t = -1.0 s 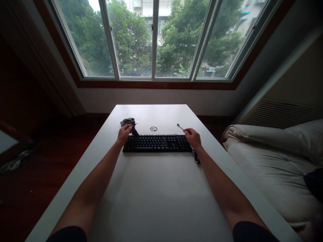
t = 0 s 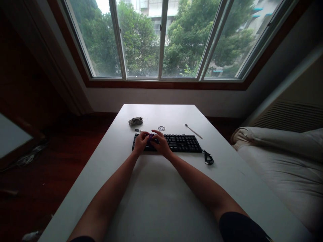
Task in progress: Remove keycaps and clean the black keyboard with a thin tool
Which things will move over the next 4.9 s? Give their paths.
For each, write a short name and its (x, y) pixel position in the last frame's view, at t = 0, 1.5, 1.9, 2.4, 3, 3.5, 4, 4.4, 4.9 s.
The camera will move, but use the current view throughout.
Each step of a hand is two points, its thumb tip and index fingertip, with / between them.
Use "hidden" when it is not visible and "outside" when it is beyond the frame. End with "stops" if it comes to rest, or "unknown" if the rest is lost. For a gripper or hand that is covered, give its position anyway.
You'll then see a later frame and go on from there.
purple cleaning cloth: (151, 138) (140, 145) (158, 136) (142, 145) (142, 142) (141, 136) (140, 139) (146, 136) (147, 138)
left hand: (148, 136)/(148, 134) (134, 138)/(136, 134) (138, 139)/(138, 137) (138, 140)/(139, 137) (136, 139)/(138, 137) stops
right hand: (152, 142)/(152, 141) (141, 149)/(136, 150) (158, 138)/(154, 137) (146, 149)/(139, 145) (141, 154)/(137, 146) (140, 143)/(140, 136) (139, 145)/(137, 140) (146, 140)/(144, 137) (144, 142)/(144, 142)

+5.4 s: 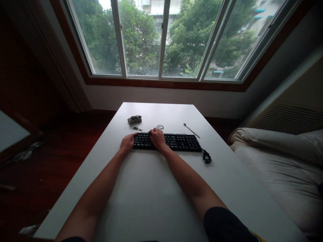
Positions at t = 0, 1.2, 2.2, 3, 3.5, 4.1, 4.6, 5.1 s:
purple cleaning cloth: (150, 133) (147, 142) (151, 140) (148, 143) (165, 133) (154, 139) (168, 133) (147, 144)
left hand: (133, 138)/(137, 134) (133, 139)/(136, 134) (133, 138)/(137, 134) (134, 138)/(137, 134) (134, 138)/(137, 134) (146, 149)/(145, 137) (145, 148)/(144, 137) (142, 147)/(142, 136)
right hand: (149, 135)/(149, 134) (147, 146)/(146, 145) (150, 143)/(150, 142) (149, 145)/(147, 144) (165, 134)/(165, 133) (152, 144)/(152, 142) (168, 133)/(167, 133) (148, 146)/(147, 146)

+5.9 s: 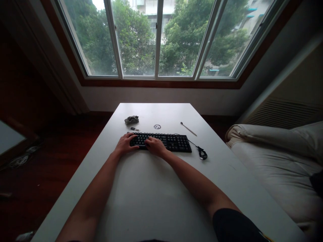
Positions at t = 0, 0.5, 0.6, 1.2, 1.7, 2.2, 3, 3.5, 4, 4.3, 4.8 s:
purple cleaning cloth: (148, 141) (167, 133) (162, 134) (165, 133) (152, 139) (169, 132) (162, 134) (164, 134) (152, 140) (161, 134) (162, 135)
right hand: (148, 144)/(147, 143) (166, 132)/(167, 132) (162, 135)/(163, 134) (164, 133)/(165, 133) (152, 142)/(152, 140) (168, 132)/(168, 131) (161, 134)/(162, 134) (164, 134)/(165, 133) (152, 142)/(152, 141) (161, 135)/(161, 134) (159, 135)/(161, 135)

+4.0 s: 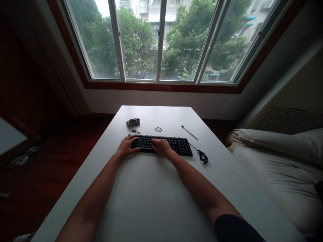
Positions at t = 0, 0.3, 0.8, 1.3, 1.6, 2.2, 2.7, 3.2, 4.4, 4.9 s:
purple cleaning cloth: (154, 143) (163, 137) (163, 138) (166, 138) (169, 137) (166, 137) (174, 136) (166, 137) (169, 136) (165, 137)
right hand: (154, 145)/(154, 144) (163, 138)/(163, 137) (161, 137)/(162, 138) (167, 134)/(168, 135) (171, 133)/(173, 135) (165, 136)/(166, 136) (174, 133)/(176, 134) (164, 136)/(165, 137) (168, 134)/(170, 135) (164, 136)/(165, 136)

